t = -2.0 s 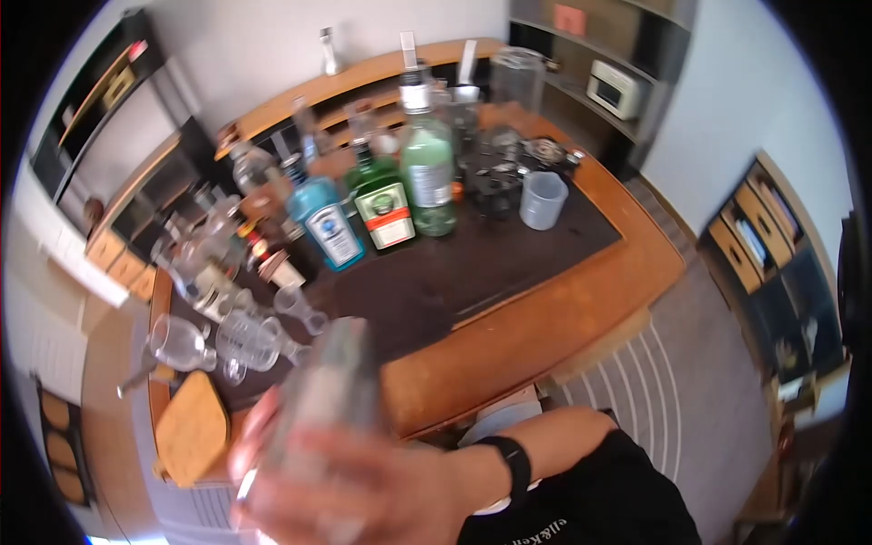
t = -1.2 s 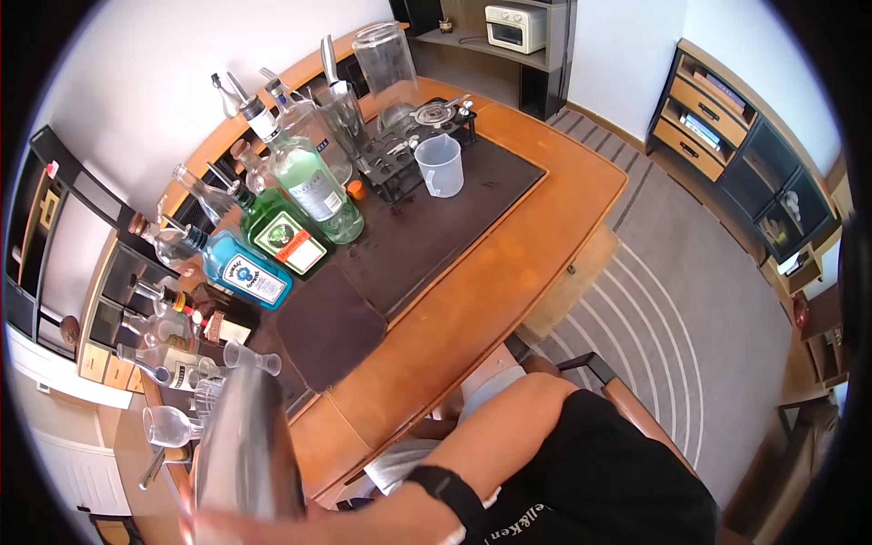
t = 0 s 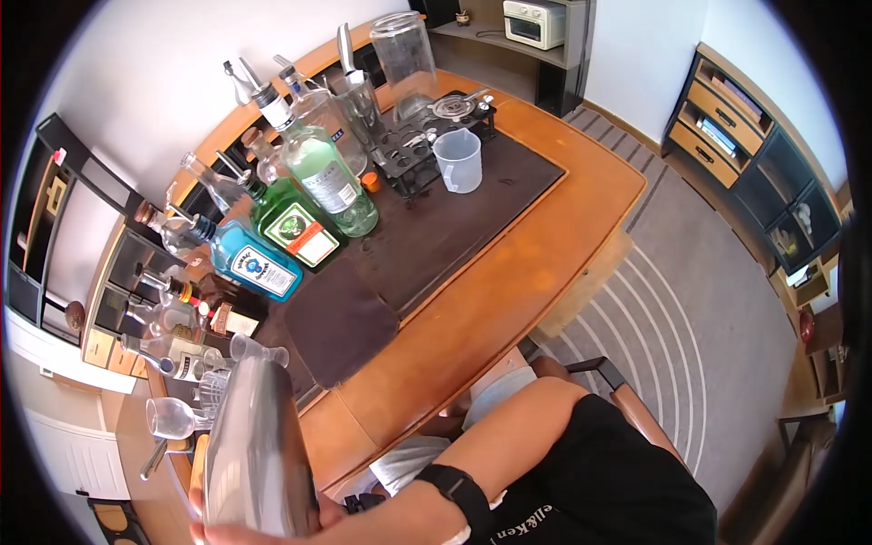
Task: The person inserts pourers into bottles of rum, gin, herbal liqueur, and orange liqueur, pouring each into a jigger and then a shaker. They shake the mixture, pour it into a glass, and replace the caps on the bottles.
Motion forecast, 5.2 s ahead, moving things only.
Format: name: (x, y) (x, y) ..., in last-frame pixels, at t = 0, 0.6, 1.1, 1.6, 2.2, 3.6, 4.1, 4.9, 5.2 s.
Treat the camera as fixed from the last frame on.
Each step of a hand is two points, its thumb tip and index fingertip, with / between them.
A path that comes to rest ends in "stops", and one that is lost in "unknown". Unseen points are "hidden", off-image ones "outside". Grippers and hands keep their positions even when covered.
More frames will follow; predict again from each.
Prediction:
steel cocktail shaker tin: (259, 443) (274, 398) (263, 441) (251, 418) (250, 423) (297, 414) (275, 404) (247, 369) (270, 351)
domed steel shaker strainer lid: hidden hidden hidden hidden hidden (305, 388) (350, 500) (228, 337) (257, 327)
small steel shaker cap: hidden hidden hidden hidden hidden (294, 370) outside (214, 303) (229, 303)
left hand: (296, 437)/(229, 421) (298, 442)/(233, 427) (298, 448)/(233, 431) (297, 450)/(231, 433) (300, 449)/(233, 429) (356, 415)/(273, 379) (356, 491)/(281, 484) (295, 357)/(210, 317) (313, 346)/(241, 302)
right hand: outside (221, 532)/(177, 498) outside outside/(198, 528) outside/(201, 542) (305, 436)/(312, 309) (367, 521)/(298, 393) (223, 346)/(196, 295) (240, 332)/(218, 285)

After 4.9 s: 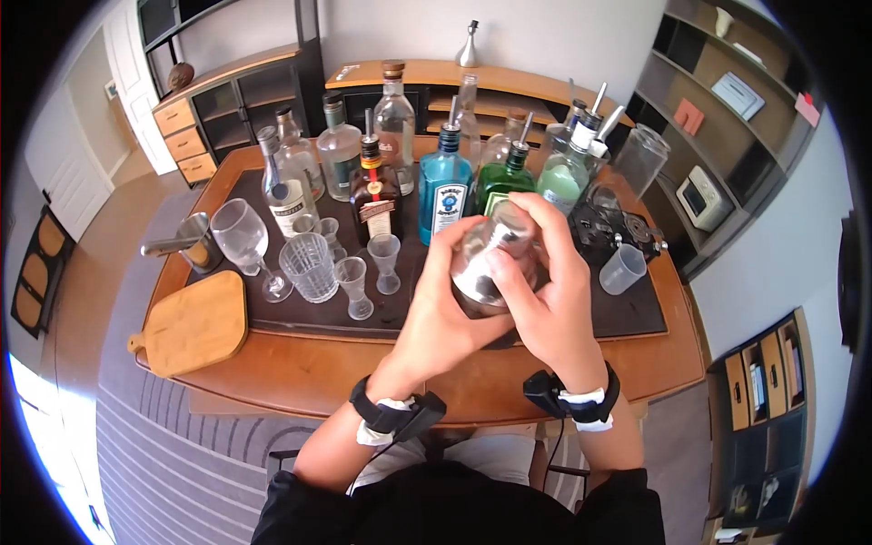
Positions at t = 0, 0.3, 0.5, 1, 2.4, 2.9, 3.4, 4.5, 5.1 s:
steel cocktail shaker tin: (480, 289) (478, 288) (478, 292) (481, 296) (487, 305) (486, 305) (487, 305) (488, 311) (496, 295)
domed steel shaker strainer lid: (490, 253) (488, 262) (487, 265) (492, 265) (496, 264) (494, 262) (497, 261) (506, 258) (552, 236)
small steel shaker cap: (511, 222) (500, 228) (501, 228) (505, 224) (600, 296) (579, 297) hidden hidden hidden
left hand: (516, 314)/(477, 221) (505, 312)/(470, 229) (505, 314)/(470, 228) (509, 314)/(465, 231) (515, 319)/(468, 246) (513, 319)/(468, 246) (515, 320)/(467, 246) (508, 340)/(490, 241) (510, 339)/(492, 260)
right hand: (492, 257)/(513, 203) (483, 255)/(503, 209) (481, 249)/(503, 212) (494, 250)/(510, 225) (597, 307)/(601, 281) (578, 310)/(585, 286) (539, 303)/(556, 247) (507, 299)/(489, 230) (593, 229)/(539, 221)

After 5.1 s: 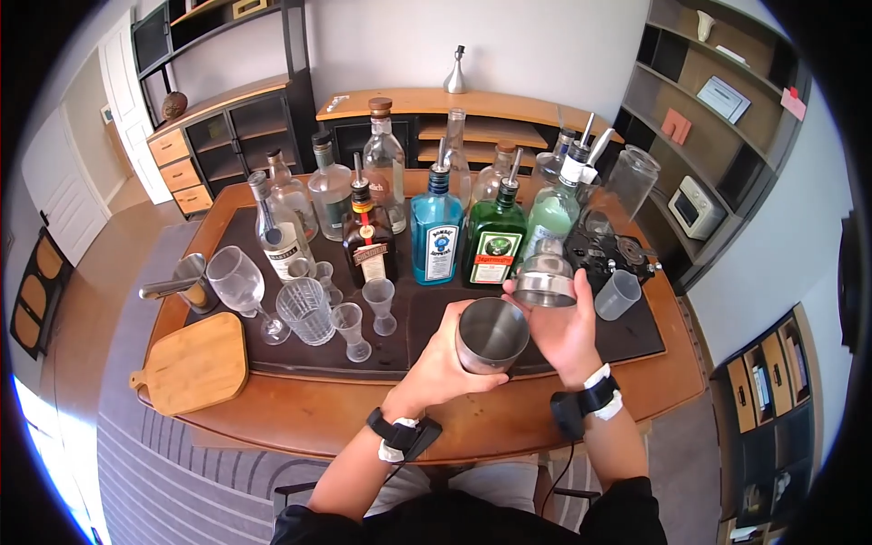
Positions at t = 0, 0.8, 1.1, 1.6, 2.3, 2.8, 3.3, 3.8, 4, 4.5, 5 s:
steel cocktail shaker tin: (490, 338) (491, 335) (491, 334) (491, 334) (496, 337) (524, 331) (547, 388) (507, 459) (517, 446) (554, 395) (557, 390)
domed steel shaker strainer lid: (544, 277) (593, 301) (587, 303) (585, 317) stops
left hand: (506, 380)/(485, 303) (509, 377)/(482, 302) (510, 376)/(483, 303) (509, 376)/(482, 302) (508, 373)/(468, 305) (411, 396)/(392, 361) (315, 380)/(299, 357) (313, 380)/(300, 358) (305, 369)/(280, 340) (320, 332)/(278, 286) (328, 329)/(288, 289)
right hand: (585, 267)/(531, 261) (586, 327)/(589, 283) (579, 329)/(579, 283) (583, 345)/(574, 296) (474, 388)/(512, 300) (510, 359)/(535, 290) (521, 439)/(546, 330) (513, 485)/(511, 452) (503, 459)/(514, 392) (520, 443)/(571, 350) (528, 435)/(570, 346)

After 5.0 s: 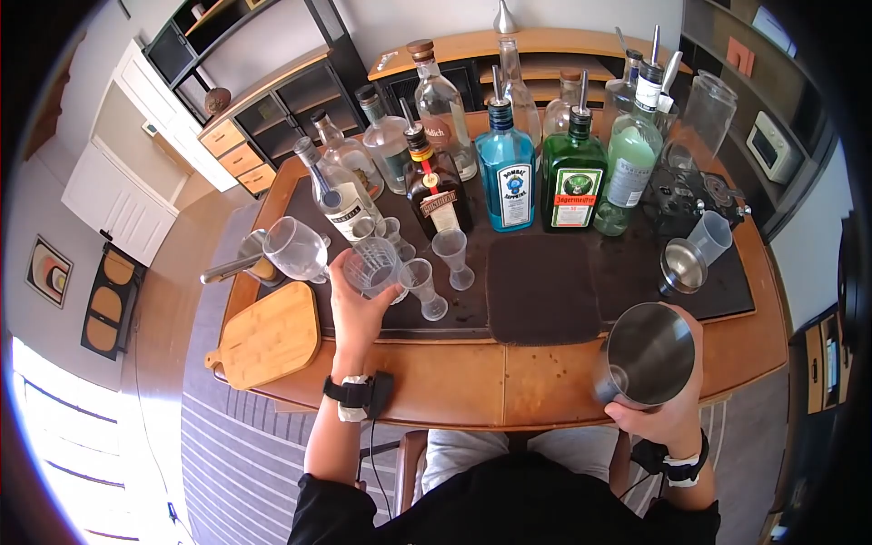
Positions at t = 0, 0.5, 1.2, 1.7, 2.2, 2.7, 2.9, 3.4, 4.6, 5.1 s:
steel cocktail shaker tin: (646, 358) (645, 358) (674, 332) (663, 268) (632, 264) (632, 251) (627, 244) (614, 240) (604, 241) (602, 237)
patterned clear glass tumbler: (375, 271) (366, 296) (528, 297) (539, 284) (537, 288) (539, 288) (537, 284) (543, 284) (547, 289) (549, 289)
left hand: (397, 288)/(351, 251) (388, 305)/(335, 280) (540, 342)/(513, 256) (540, 327)/(541, 245) (535, 331)/(529, 241) (549, 326)/(531, 252) (549, 321)/(527, 245) (553, 329)/(532, 245) (553, 337)/(539, 252) (553, 339)/(540, 254)
right hand: (609, 410)/(662, 306) (612, 411)/(660, 308) (658, 375)/(696, 282) (643, 309)/(677, 217) (610, 302)/(647, 219) (608, 291)/(647, 202) (607, 284)/(641, 187) (615, 282)/(615, 181) (629, 277)/(594, 186) (628, 272)/(589, 182)

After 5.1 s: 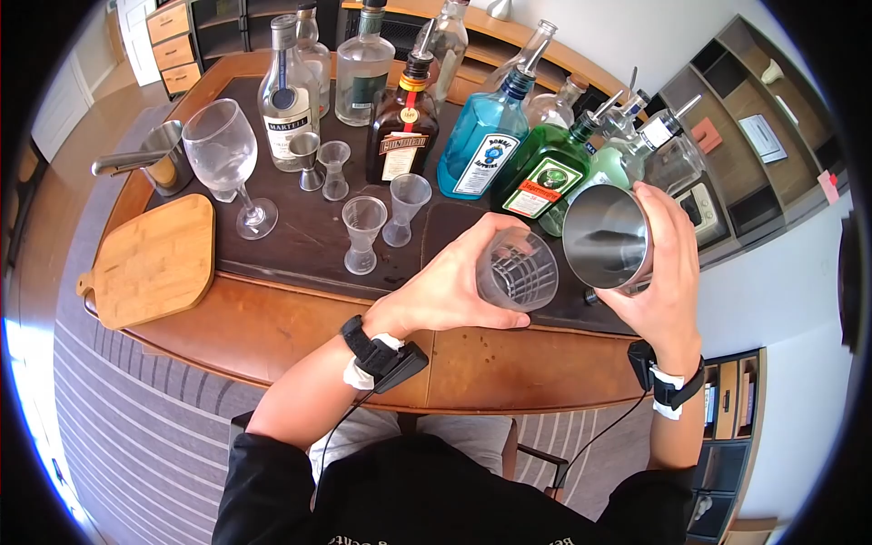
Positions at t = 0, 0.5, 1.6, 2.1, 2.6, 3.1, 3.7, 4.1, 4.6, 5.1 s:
steel cocktail shaker tin: (609, 240) (612, 235) (610, 230) (621, 218) (639, 207) (602, 239) (623, 217) (588, 244) (596, 240) (604, 232)
right hand: (606, 277)/(640, 190) (609, 275)/(641, 184) (614, 268)/(637, 180) (621, 261)/(649, 168) (639, 252)/(668, 159) (609, 278)/(623, 190) (628, 259)/(650, 168) (595, 281)/(605, 196) (602, 276)/(615, 192) (615, 270)/(624, 182)

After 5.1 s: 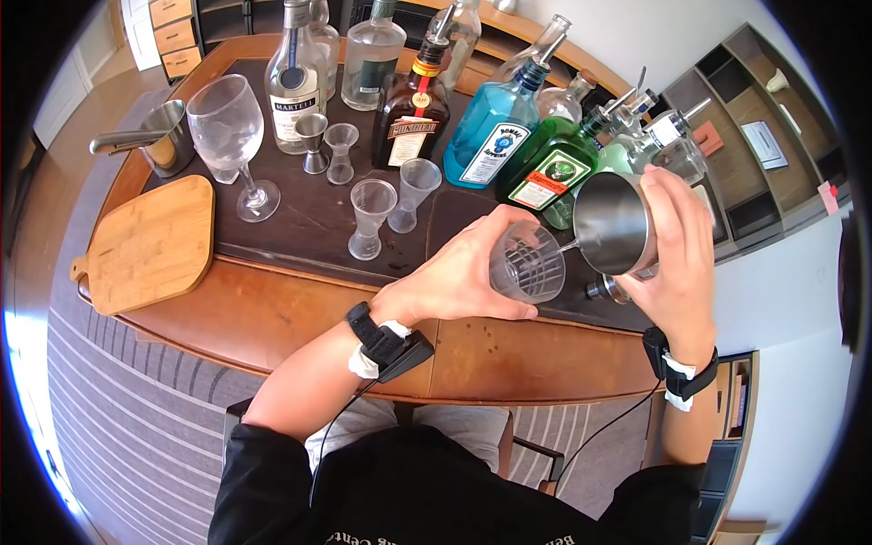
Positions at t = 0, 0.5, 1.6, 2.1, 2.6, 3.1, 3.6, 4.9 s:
steel cocktail shaker tin: (617, 225) (603, 241) (615, 221) (617, 222) (613, 225) (630, 260) (617, 268) (622, 279)
patterned clear glass tumbler: (526, 264) hidden (524, 265) (524, 264) (525, 251) (510, 260) (645, 181) (303, 200)
right hand: (623, 264)/(641, 177) (600, 272)/(597, 205) (588, 253)/(558, 240) (595, 245)/(572, 232) (590, 259)/(642, 183) (614, 265)/(655, 241) (593, 282)/(644, 247) (599, 293)/(649, 260)

